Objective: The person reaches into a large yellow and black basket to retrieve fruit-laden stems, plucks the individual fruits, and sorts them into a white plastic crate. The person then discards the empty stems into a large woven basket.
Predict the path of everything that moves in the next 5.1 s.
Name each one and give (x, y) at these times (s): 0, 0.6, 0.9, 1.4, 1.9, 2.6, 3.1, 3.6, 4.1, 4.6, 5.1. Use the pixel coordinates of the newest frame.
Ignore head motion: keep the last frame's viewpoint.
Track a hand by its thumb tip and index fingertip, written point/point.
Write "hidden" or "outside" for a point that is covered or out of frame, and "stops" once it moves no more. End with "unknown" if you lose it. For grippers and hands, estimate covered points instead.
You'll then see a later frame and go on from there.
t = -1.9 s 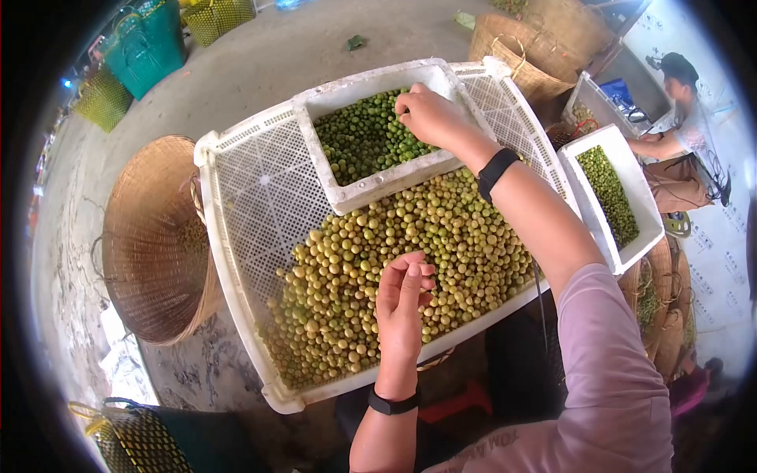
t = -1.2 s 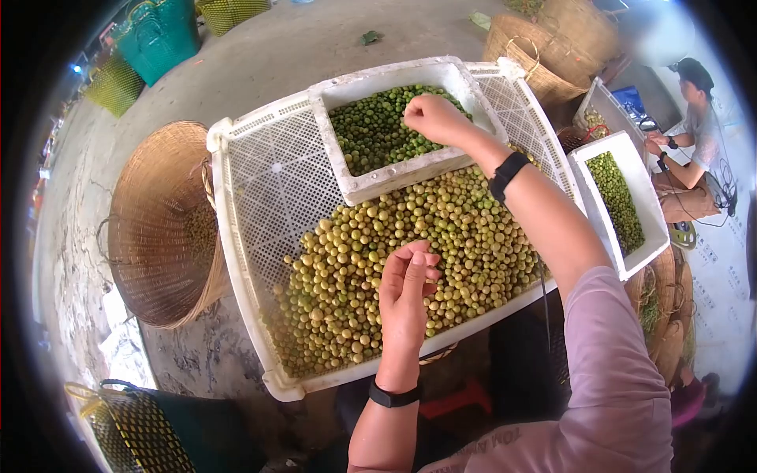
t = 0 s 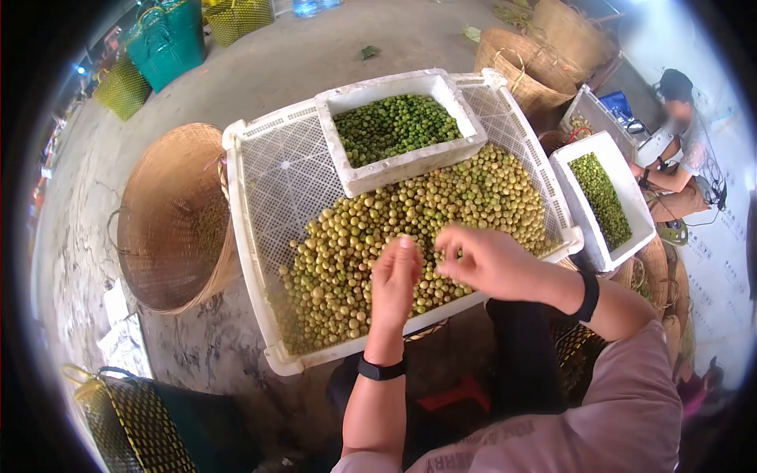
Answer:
left hand: (403, 237)/(419, 262) (380, 236)/(410, 256) (368, 247)/(382, 259) (569, 385)/(586, 362) (509, 368)/(507, 347) (544, 327)/(538, 304) (550, 313)/(543, 291) (558, 318)/(541, 300) (532, 320)/(526, 301) (525, 327)/(519, 307) (533, 328)/(525, 309)
right hand: (445, 270)/(446, 252) (399, 127)/(409, 123) (487, 236)/(510, 237) (577, 361)/(557, 370) (571, 401)/(570, 399) (586, 385)/(581, 394) (587, 366)/(577, 373) (577, 365)/(572, 374) (575, 363)/(571, 370) (575, 360)/(573, 366) (577, 370)/(579, 375)

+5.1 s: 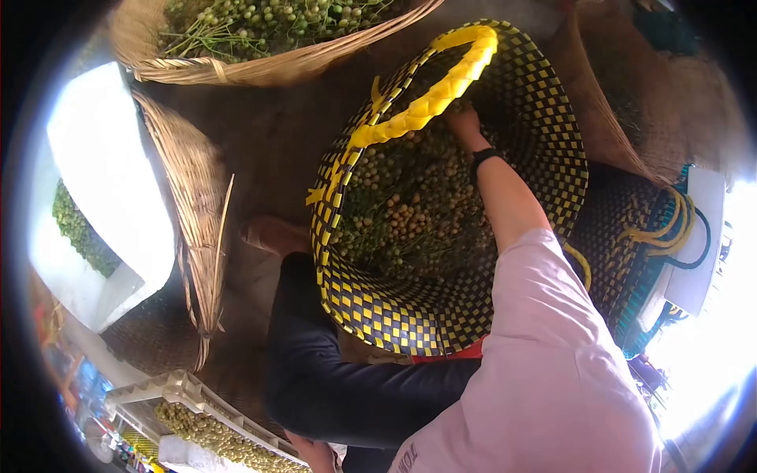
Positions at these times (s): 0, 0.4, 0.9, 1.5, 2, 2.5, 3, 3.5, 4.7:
bunch of yellow fruit stems: hidden (459, 126) (427, 224) (424, 222) (411, 216) (467, 220) (561, 266) (659, 459) hidden
left hand: (312, 423)/(290, 413) (317, 434)/(294, 425) (334, 440)/(310, 432) (341, 436)/(317, 428) (349, 435)/(325, 428) (349, 448)/(325, 442) (349, 468)/(323, 466) outside outside
right hand: (438, 113)/(452, 100) (478, 143)/(493, 124) (459, 262)/(457, 221) (437, 200)/(454, 180) (420, 229)/(441, 194) (480, 252)/(473, 225) (612, 379)/(617, 357) unknown

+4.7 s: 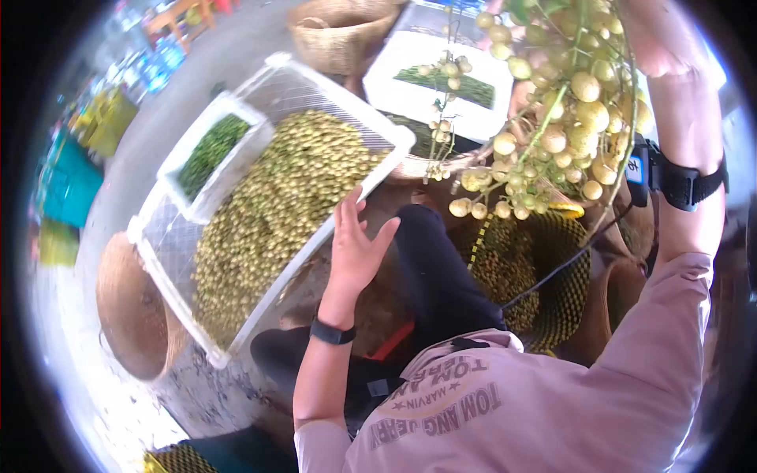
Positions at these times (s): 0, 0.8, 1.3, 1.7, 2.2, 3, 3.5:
bunch of yellow fruit stems: (562, 112) (147, 210) (185, 253) (182, 261) (182, 261) hidden hidden
bunch of yellow and green fruit stems: hidden hidden hidden hidden hidden (527, 273) (526, 302)
left hand: (392, 223)/(359, 189) (163, 305)/(162, 302) (164, 315)/(166, 312) (165, 294)/(162, 292) (468, 275)/(472, 254) (435, 188)/(427, 182) (480, 191)/(467, 189)
right hand: outside (78, 245)/(75, 239) (143, 249)/(149, 242) (167, 238)/(170, 233) (429, 93)/(432, 87) (516, 276)/(526, 270) (546, 295)/(542, 305)

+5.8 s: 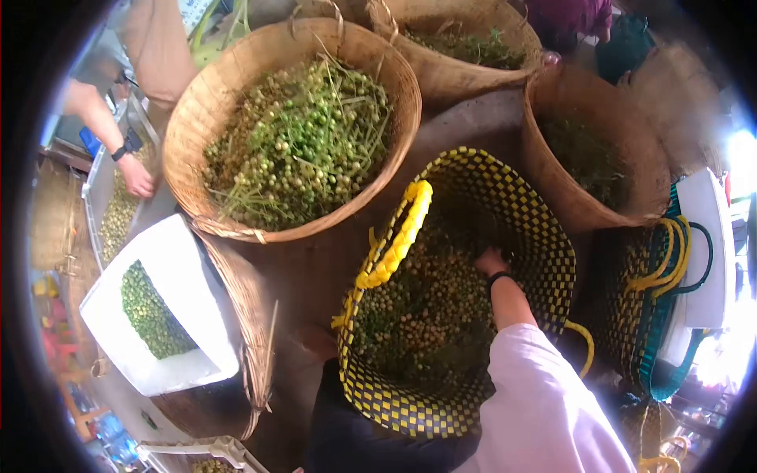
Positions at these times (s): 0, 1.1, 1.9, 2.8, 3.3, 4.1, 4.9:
bunch of yellow and green fruit stems: hidden (448, 321) (537, 433) hidden hidden outside outside
red plastic stool: (527, 415) (527, 415) (527, 415) (527, 415) (527, 415) (527, 415) (445, 443)

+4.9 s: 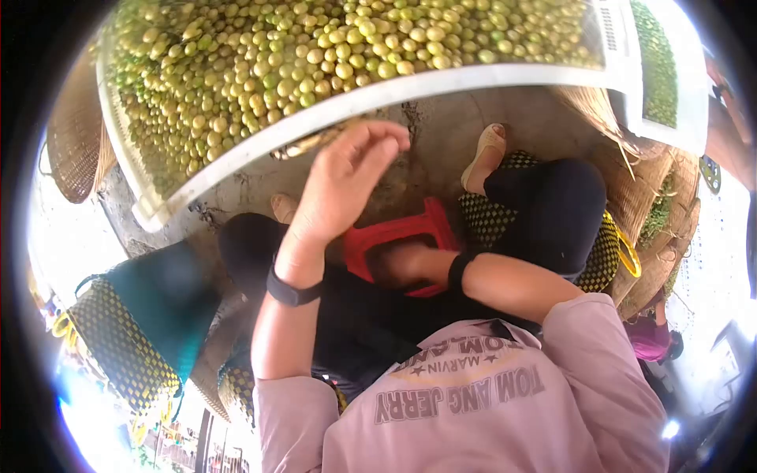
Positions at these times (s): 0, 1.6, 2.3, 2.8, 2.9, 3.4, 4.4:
red plastic stool: (400, 242) (370, 213) (379, 223) stops
left hand: (392, 148)/(403, 142) (257, 265)/(290, 230) unknown
right hand: (388, 266)/(392, 265) (359, 250)/(365, 234) unknown

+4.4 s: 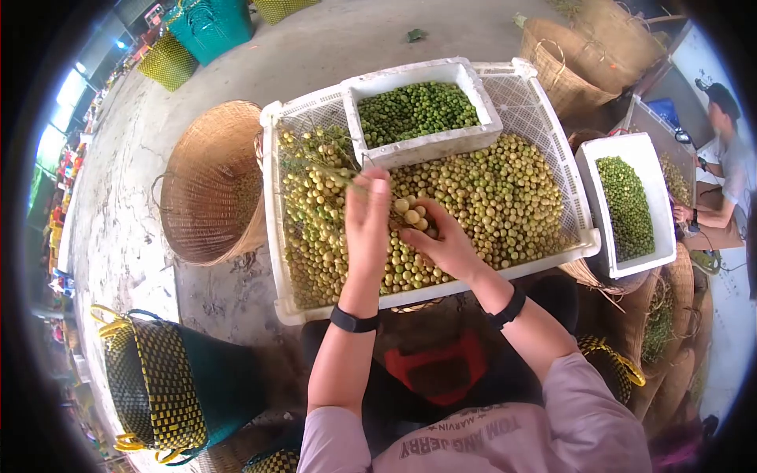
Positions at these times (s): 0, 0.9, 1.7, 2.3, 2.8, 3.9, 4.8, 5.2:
single fruit-laden stem: (373, 195) (375, 219) (380, 220) (374, 219) (377, 216) (379, 211) (381, 218) (370, 214)
left hand: (377, 182)/(382, 173) (371, 203)/(386, 210) (371, 200)/(387, 204) (357, 197)/(367, 206) (361, 198)/(376, 208) (391, 206)/(391, 208) (382, 207)/(387, 212) (367, 200)/(373, 201)
right hand: (403, 235)/(405, 213) (443, 202)/(433, 203) (432, 214)/(428, 220) (433, 206)/(425, 221) (420, 221)/(414, 225) (449, 196)/(445, 201) (428, 214)/(419, 216) (430, 219)/(425, 216)

